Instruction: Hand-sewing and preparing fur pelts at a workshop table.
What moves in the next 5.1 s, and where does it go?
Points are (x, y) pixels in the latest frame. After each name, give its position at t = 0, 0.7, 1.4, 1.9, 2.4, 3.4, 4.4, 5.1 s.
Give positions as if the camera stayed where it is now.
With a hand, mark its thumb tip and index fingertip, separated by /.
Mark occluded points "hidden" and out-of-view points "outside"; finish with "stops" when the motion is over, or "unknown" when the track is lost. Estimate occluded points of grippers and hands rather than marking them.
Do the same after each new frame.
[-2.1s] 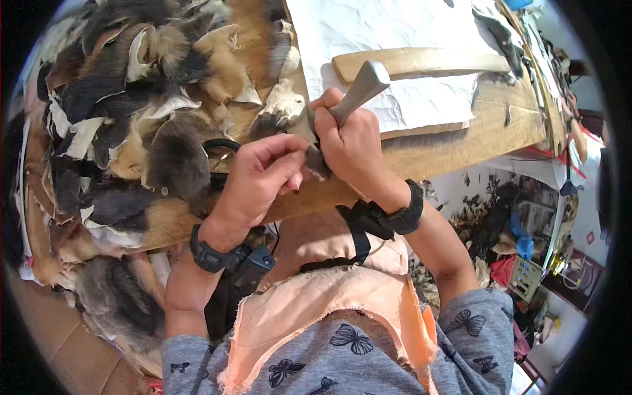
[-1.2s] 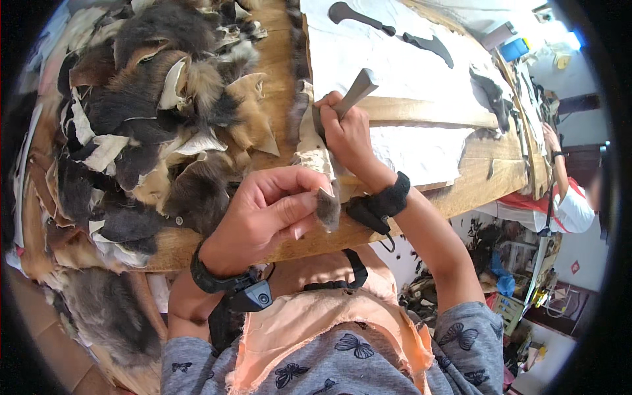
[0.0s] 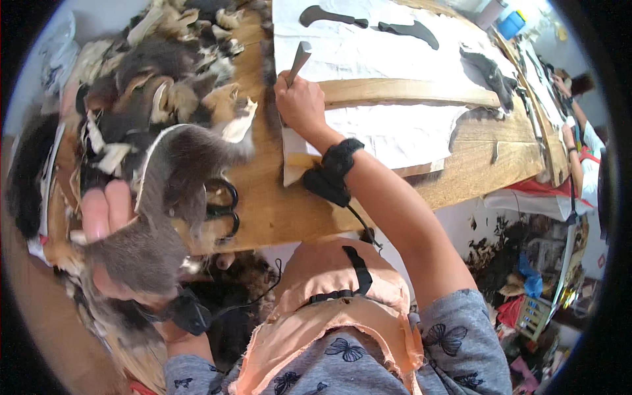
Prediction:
metal furrier's knife: (292, 75) (470, 135) (477, 127) (499, 153) (523, 125) (534, 122) (493, 100) (496, 101)
long gray-brown fur offcut: (163, 188) (325, 257) hidden hidden hidden hidden hidden hidden
gray pelt piece with cream backing: (491, 75) (491, 75) (491, 75) (491, 75) (491, 75) (515, 95) (525, 106) (527, 105)
white paper garment pattern: (375, 64) (375, 64) (375, 64) (375, 64) (375, 64) (375, 64) (421, 63) (445, 64)
left hand: (140, 254)/(127, 190) (299, 232)/(278, 219) (282, 236)/(267, 216) (405, 138)/(394, 134) (464, 96)/(456, 80) (478, 103)/(476, 79) (482, 103)/(473, 94) (482, 119)/(483, 107)
right hand: (282, 80)/(281, 85) (461, 135)/(461, 133) (469, 131)/(471, 121) (498, 153)/(498, 148) (519, 125)/(522, 125) (532, 121)/(537, 109) (491, 103)/(490, 106) (495, 107)/(493, 109)

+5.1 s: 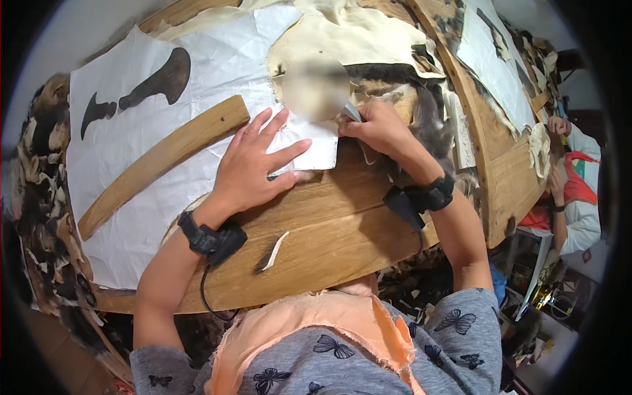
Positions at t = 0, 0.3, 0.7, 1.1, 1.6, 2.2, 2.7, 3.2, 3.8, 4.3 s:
metal furrier's knife: (354, 115) (378, 83) (387, 94) (335, 255) (300, 133) (304, 127) (308, 127) (312, 134) (258, 109) (248, 105)
left hand: (290, 172)/(302, 143) (308, 188)/(312, 148) (338, 179)/(330, 139) (348, 206)/(356, 169) (329, 136)/(325, 139) (333, 131)/(327, 138) (340, 137)/(327, 140) (351, 146)/(329, 137) (295, 100)/(280, 110) (281, 95)/(265, 107)
right hand: (341, 131)/(349, 130) (373, 98)/(371, 102) (388, 113)/(392, 105) (339, 249)/(342, 222) (365, 134)/(367, 133) (339, 132)/(344, 129) (341, 132)/(344, 131) (342, 140)/(345, 136) (336, 57)/(334, 58) (279, 86)/(277, 80)

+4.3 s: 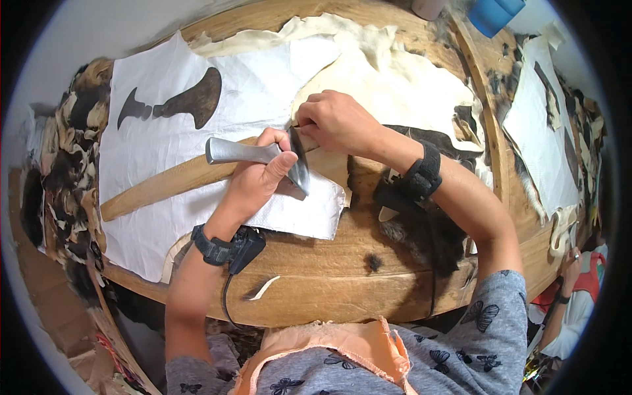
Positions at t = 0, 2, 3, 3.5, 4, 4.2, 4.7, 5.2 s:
metal furrier's knife: (265, 155) (272, 156) (285, 190) (288, 186) (295, 192) (288, 188) (314, 201) (319, 200)
small cream and black fur scrap: (316, 153) (328, 125) (358, 99) stops
small cream and dark fur scrap: hidden hidden (329, 169) (331, 169) (331, 170) (330, 169) (339, 166) (373, 189)
left hand: (295, 154)/(285, 155) (304, 153)/(291, 154) (319, 180)/(303, 181) (323, 174)/(299, 176) (326, 181)/(305, 183) (317, 174)/(298, 180) (347, 191)/(325, 193) (357, 198)/(327, 194)
right hand: (308, 130)/(307, 123) (342, 121)/(338, 115) (322, 153)/(321, 149) (318, 154)/(321, 151) (318, 156)/(321, 151) (324, 155)/(322, 153) (329, 151)/(328, 148) (384, 150)/(383, 150)

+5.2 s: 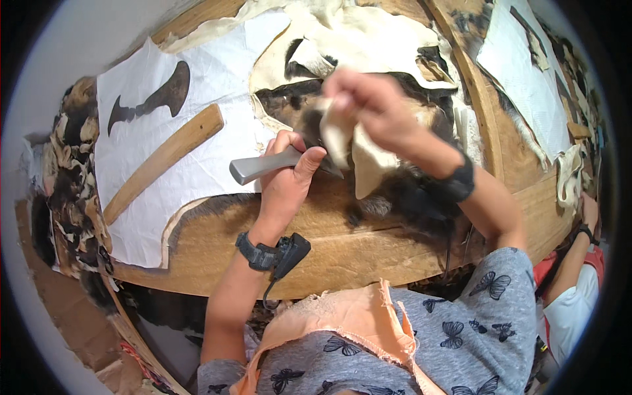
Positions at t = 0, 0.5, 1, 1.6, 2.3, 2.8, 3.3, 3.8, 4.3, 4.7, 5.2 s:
metal furrier's knife: (288, 159) (262, 208) (302, 246) (219, 98) (218, 90) (272, 100) (302, 79) (286, 127) (313, 111) (326, 130) (281, 149)
curved wooden slat: (161, 158) (161, 158) (161, 158) (161, 158) (148, 147) (180, 148) stops
white paper garment pattern: (168, 131) (168, 131) (168, 131) (157, 144) (174, 152) (155, 142) (172, 185) stops
small cream and black fur scrap: (311, 58) (305, 60) (385, 259) stops
small cream and dark fur scrap: (331, 135) (329, 94) hidden hidden hidden hidden hidden hidden hidden hidden hidden
left hand: (322, 150)/(299, 154) (282, 191)/(282, 192) (314, 249)/(298, 239) (221, 200)/(217, 184) (249, 177)/(251, 164) (216, 155)/(213, 167) (326, 187)/(309, 160) (320, 172)/(310, 169) (323, 178)/(320, 175) (321, 184)/(318, 183) (315, 185)/(310, 176)
right hand: (334, 94)/(335, 95) (318, 68)/(315, 53) (351, 267)/(347, 198) (210, 126)/(226, 112) (214, 104)/(198, 74) (271, 107)/(252, 87) (279, 64)/(268, 82) (279, 154)/(280, 155) (295, 154)/(289, 156) (319, 154)/(307, 157) (282, 172)/(275, 173)

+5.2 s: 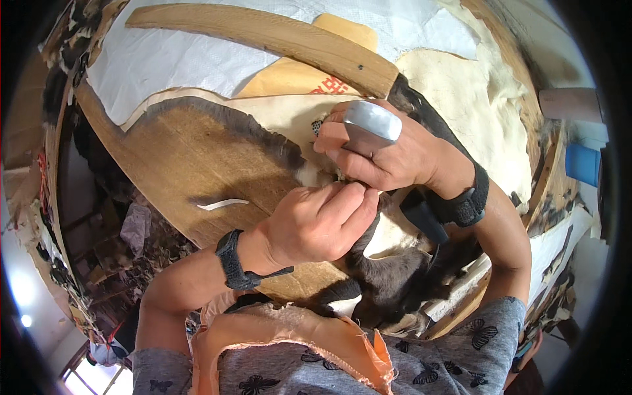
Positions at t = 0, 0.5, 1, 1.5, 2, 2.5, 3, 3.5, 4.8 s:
metal furrier's knife: (363, 141) (354, 133) (323, 112) (302, 98) (497, 165) (423, 379) (426, 350) (436, 264) (437, 246)
gray pelt piece with cream backing: (400, 262) (400, 262) (400, 262) (400, 262) (400, 262) (400, 262) (409, 257) (339, 252) (260, 199)
small cream and black fur scrap: (342, 301) (342, 301) (342, 301) (342, 301) (342, 301) (358, 331) hidden hidden hidden
narrow dark fur strip: (318, 175) (314, 172) (297, 185) (295, 237) (279, 237) (331, 324) hidden hidden hidden
left hand: (358, 204)/(363, 194) (346, 216)/(353, 201) (331, 244)/(333, 224) (313, 298)/(313, 289) (227, 203)/(237, 196) (312, 329)/(352, 316) (378, 245)/(390, 220) (276, 233)/(316, 216) (226, 194)/(250, 169)
right hand: (342, 162)/(332, 152) (330, 145)/(317, 134) (303, 127)/(293, 122) (271, 120)/(273, 102) (456, 122)/(480, 158) (419, 347)/(432, 347) (424, 327)/(428, 331) (426, 245)/(438, 243) (354, 215)/(365, 203)

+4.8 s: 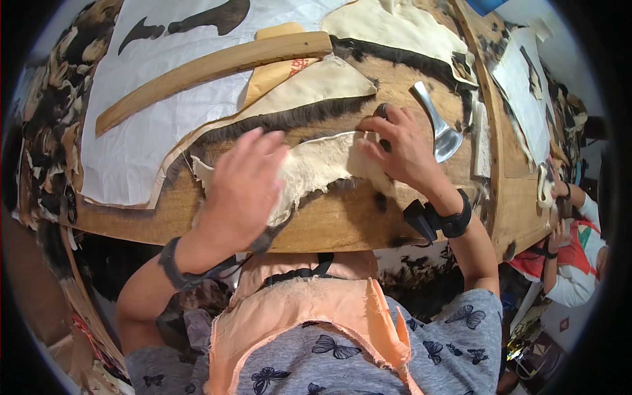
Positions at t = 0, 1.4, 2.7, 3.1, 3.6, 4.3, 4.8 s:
gray pelt piece with cream backing: (301, 170) (302, 171) (305, 133) (305, 133) (286, 136) (301, 140) (301, 140)
curved wooden slat: (209, 67) (209, 67) (209, 67) (209, 67) (209, 67) (214, 63) (248, 28)
white paper garment pattern: (173, 61) (173, 61) (173, 61) (173, 61) (173, 61) (178, 54) (225, 68)
left hand: (274, 182)/(282, 149) (276, 163)/(271, 149) (319, 110)/(315, 102) (302, 114)/(290, 116) (276, 119)/(252, 117) (259, 75)/(245, 74) (303, 123)/(322, 108)
right hand: (370, 140)/(370, 126) (395, 133)/(400, 132) (362, 102)/(361, 95) (357, 103)/(363, 98) (361, 100)/(362, 96) (319, 56)/(313, 30) (348, 25)/outside

